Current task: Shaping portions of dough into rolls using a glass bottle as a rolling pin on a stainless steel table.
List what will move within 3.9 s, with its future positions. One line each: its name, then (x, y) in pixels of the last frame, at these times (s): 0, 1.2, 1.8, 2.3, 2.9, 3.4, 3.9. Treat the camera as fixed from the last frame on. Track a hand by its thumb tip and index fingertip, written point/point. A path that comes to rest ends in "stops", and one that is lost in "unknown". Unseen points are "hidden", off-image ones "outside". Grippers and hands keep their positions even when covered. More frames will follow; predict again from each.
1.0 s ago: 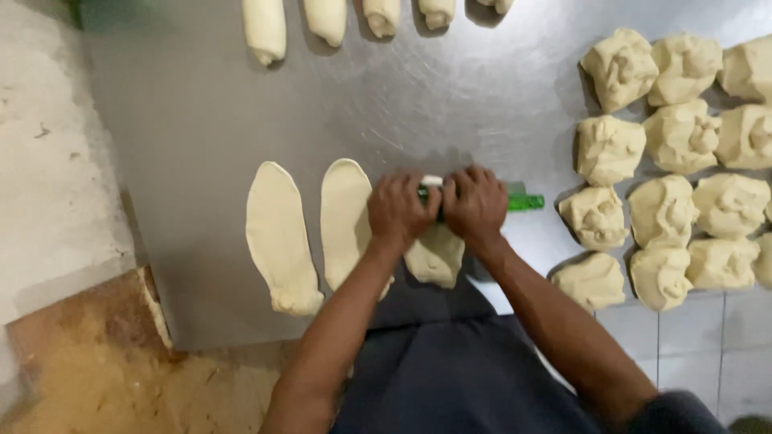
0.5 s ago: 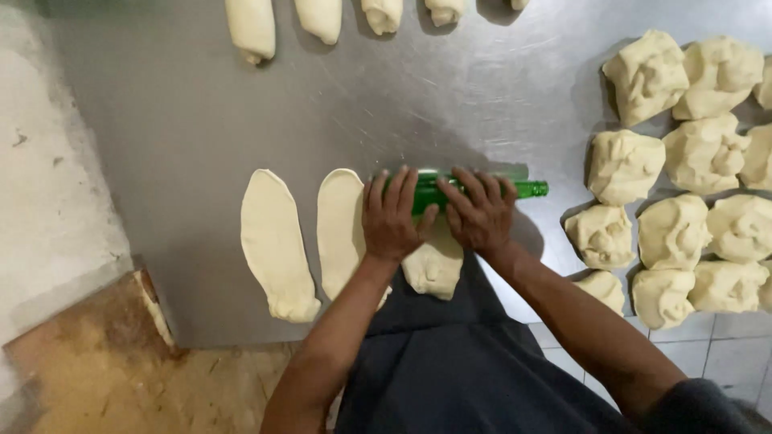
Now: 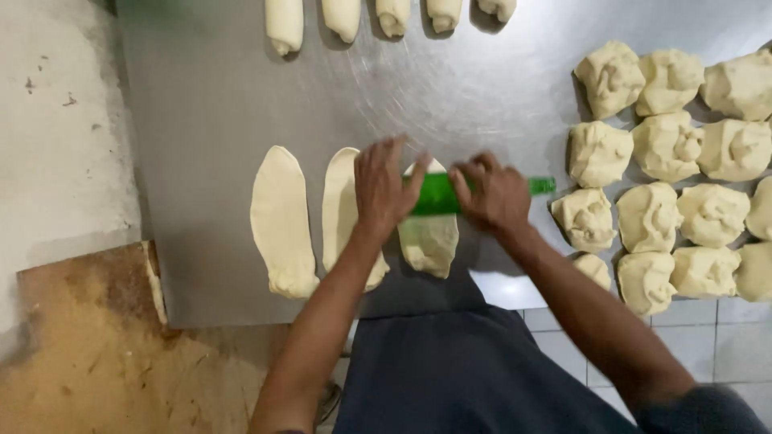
green glass bottle: (456, 193) (452, 172) (372, 71) (241, 100) stops
piece of pale dough: (428, 231) (429, 218) (425, 214) (422, 225) (424, 212) (428, 195) (428, 176)
left hand: (427, 157)/(403, 136) (443, 213)/(434, 173) (387, 116)/(352, 84) (298, 130)/(222, 139) (426, 291)/(430, 273) (411, 190)/(404, 175) (409, 146)/(405, 131)
right hand: (451, 174)/(456, 168) (457, 170)/(453, 156) (467, 178)/(477, 156) (439, 298)/(429, 277) (441, 279)/(440, 254) (464, 193)/(459, 179) (455, 148)/(444, 137)

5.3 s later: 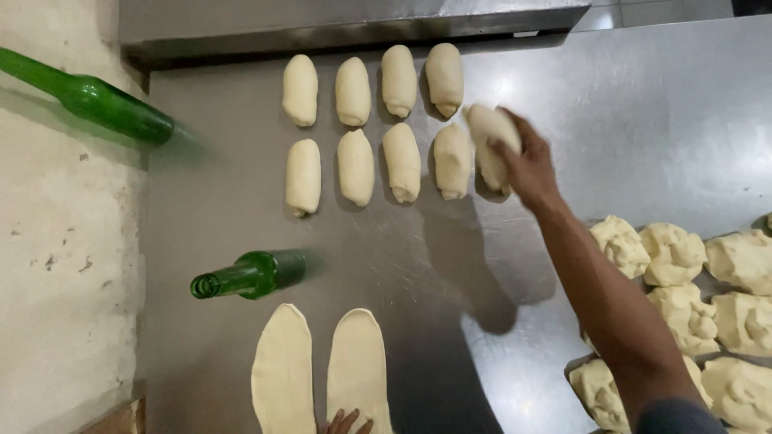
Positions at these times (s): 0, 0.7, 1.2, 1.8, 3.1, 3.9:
piece of pale dough: (492, 130) (496, 92) stops
piece of pale dough: (357, 374) (357, 376) (356, 377) (353, 359) (354, 304) (358, 309)
left hand: (369, 431)/(367, 414) outside/(355, 426) outside (355, 426)/(346, 392) (336, 291)/(344, 289) (333, 299)/(345, 293)
right hand: (491, 142)/(502, 109) outside/(354, 418) outside/(362, 427) (367, 409)/(370, 379) (371, 293)/(362, 293) (379, 294)/(363, 291)

